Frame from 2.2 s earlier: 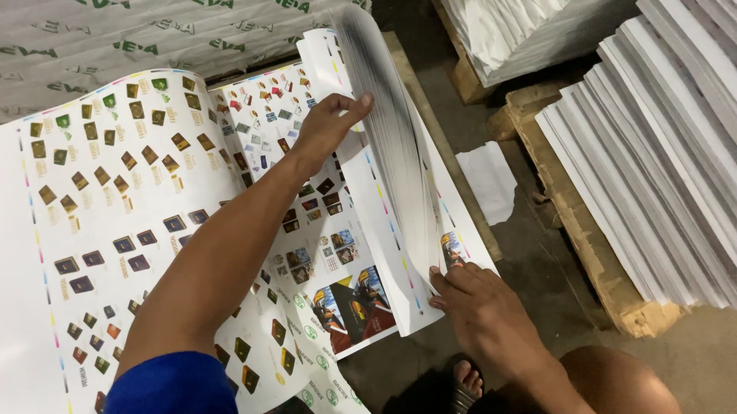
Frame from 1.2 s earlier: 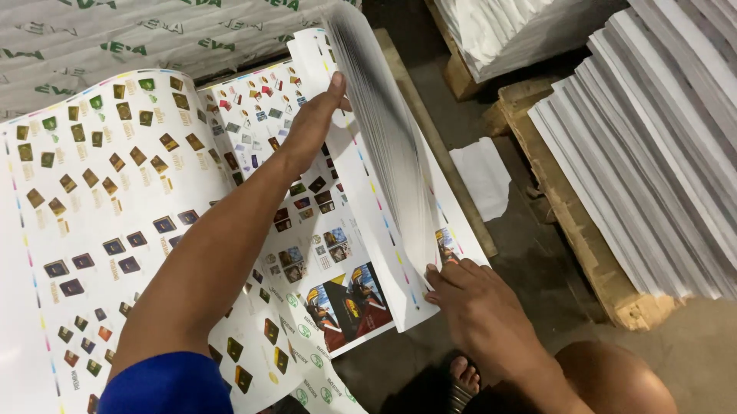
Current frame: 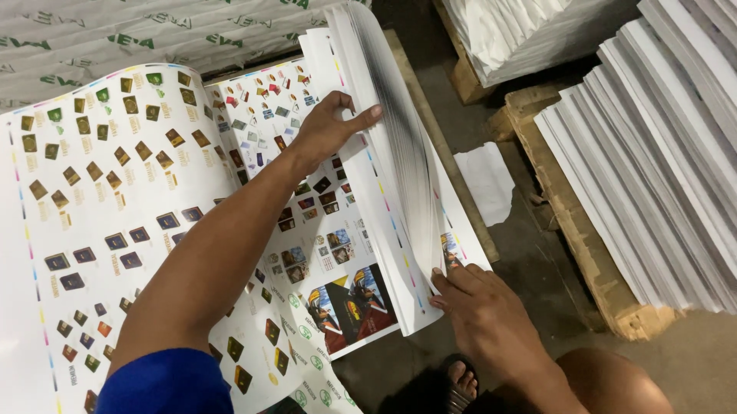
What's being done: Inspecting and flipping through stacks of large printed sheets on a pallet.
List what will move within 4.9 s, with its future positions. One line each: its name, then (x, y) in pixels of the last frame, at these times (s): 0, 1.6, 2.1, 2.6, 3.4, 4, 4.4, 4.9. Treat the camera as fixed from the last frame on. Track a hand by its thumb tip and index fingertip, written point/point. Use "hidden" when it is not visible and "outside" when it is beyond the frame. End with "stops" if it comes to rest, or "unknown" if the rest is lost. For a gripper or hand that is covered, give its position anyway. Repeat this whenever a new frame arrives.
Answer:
bundle of large printed sheets: (389, 175) (421, 174) (421, 169) (374, 166) (397, 181) (388, 180) stops
right hand: (442, 307)/(431, 283) (448, 282)/(450, 278) (433, 266)/(441, 270) (447, 281)/(453, 272) (443, 304)/(432, 281) (434, 309)/(426, 284) (439, 308)/(427, 284) (439, 304)/(430, 279)

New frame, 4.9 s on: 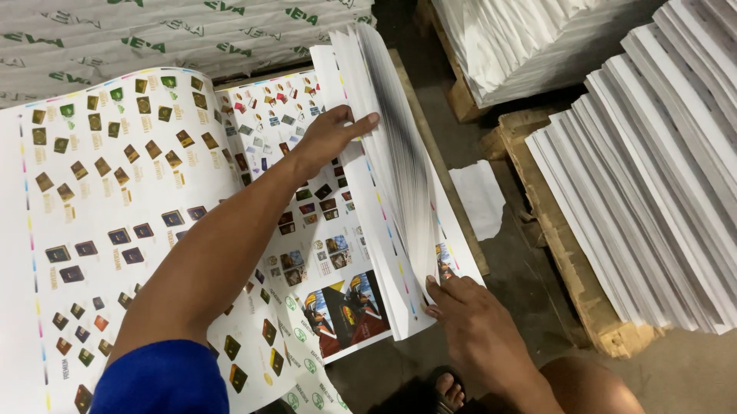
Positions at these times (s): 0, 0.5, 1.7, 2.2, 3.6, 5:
left hand: (373, 120)/(361, 133) (361, 132)/(336, 91) (373, 112)/(355, 109) (374, 115)/(356, 110) (362, 100)/(361, 122) (363, 116)/(353, 115)
right hand: (434, 311)/(426, 286) (443, 286)/(463, 289) (429, 309)/(421, 288) (433, 309)/(424, 287) (435, 310)/(423, 288) (416, 313)/(413, 291)

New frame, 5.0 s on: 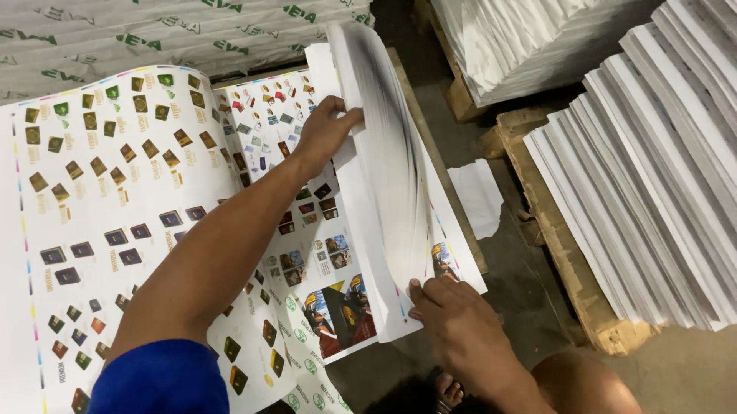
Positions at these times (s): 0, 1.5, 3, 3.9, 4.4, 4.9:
left hand: (361, 115)/(352, 114) (367, 106)/(353, 112) (367, 102)/(355, 118) (370, 110)/(354, 114) (362, 124)/(341, 103) (354, 94)/(363, 117)
right hand: (414, 313)/(412, 291) (426, 309)/(417, 288) (430, 312)/(420, 290) (430, 310)/(420, 288) (429, 308)/(424, 285) (439, 311)/(423, 286)

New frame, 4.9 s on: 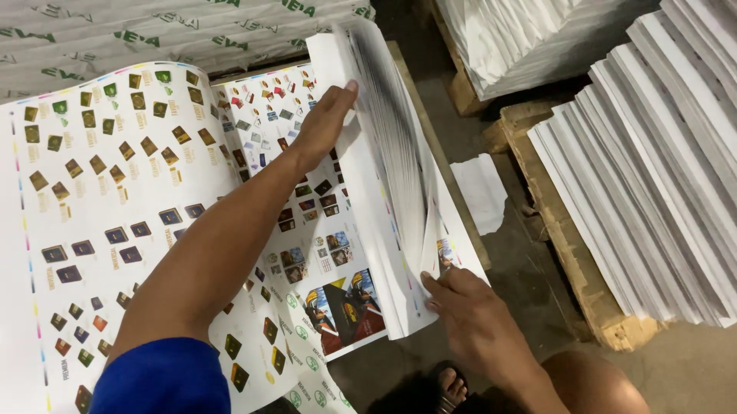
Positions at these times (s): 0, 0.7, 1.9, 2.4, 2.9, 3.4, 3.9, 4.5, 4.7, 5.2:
left hand: (348, 89)/(359, 113) (367, 101)/(349, 116) (352, 121)/(340, 71) (363, 95)/(355, 116) (371, 108)/(353, 113) (369, 118)/(352, 112) (359, 128)/(340, 97) (367, 122)/(365, 118) (366, 121)/(365, 116) (362, 123)/(371, 116)
right hand: (437, 307)/(421, 282) (430, 307)/(418, 282) (453, 280)/(464, 281) (437, 309)/(419, 284) (434, 307)/(419, 284) (429, 307)/(418, 283) (482, 285)/(490, 276) (471, 277)/(481, 281) (455, 277)/(471, 260) (458, 276)/(468, 267)

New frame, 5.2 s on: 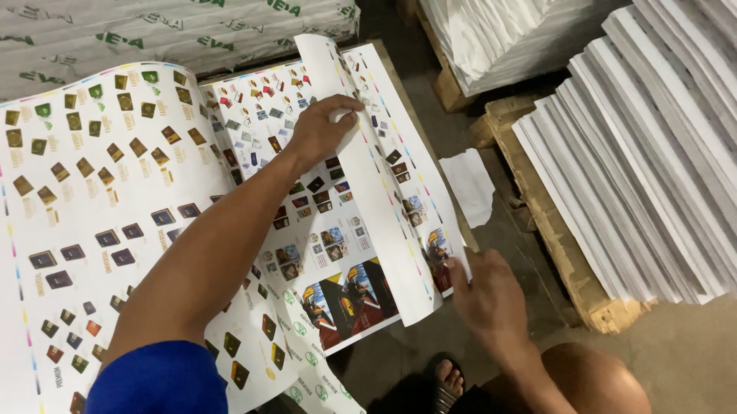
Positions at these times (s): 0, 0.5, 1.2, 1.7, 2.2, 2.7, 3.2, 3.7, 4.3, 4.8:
left hand: (353, 119)/(361, 112) (343, 113)/(360, 109) (338, 111)/(355, 105) (337, 110)/(357, 104) (340, 81)/(349, 115) (329, 74)/(353, 110) (348, 74)/(346, 124) (371, 97)/(336, 118) (368, 101)/(336, 118) (354, 111)/(333, 89)
right hand: (451, 268)/(462, 259) (442, 284)/(443, 260) (446, 274)/(449, 260) (440, 277)/(440, 278) (426, 294)/(415, 270) (417, 294)/(410, 269) (422, 299)/(412, 273) (423, 298)/(412, 272) (425, 297)/(413, 270) (418, 281)/(439, 261)

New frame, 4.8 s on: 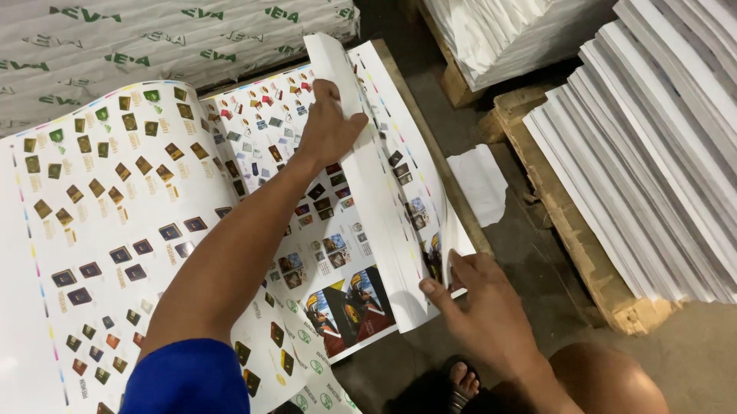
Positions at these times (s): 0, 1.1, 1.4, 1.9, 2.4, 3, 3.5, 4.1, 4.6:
left hand: (357, 116)/(336, 96) (371, 100)/(351, 118) (371, 102)/(350, 118) (361, 108)/(349, 113) (352, 108)/(364, 99) (369, 97)/(347, 116) (370, 101)/(349, 112) (350, 110)/(359, 98) (362, 88)/(347, 115)
right hand: (427, 284)/(448, 263) (438, 296)/(423, 277) (438, 297)/(424, 277) (432, 303)/(417, 281) (452, 289)/(445, 264) (439, 305)/(421, 281) (438, 302)/(423, 280) (443, 287)/(443, 262) (448, 310)/(421, 282)

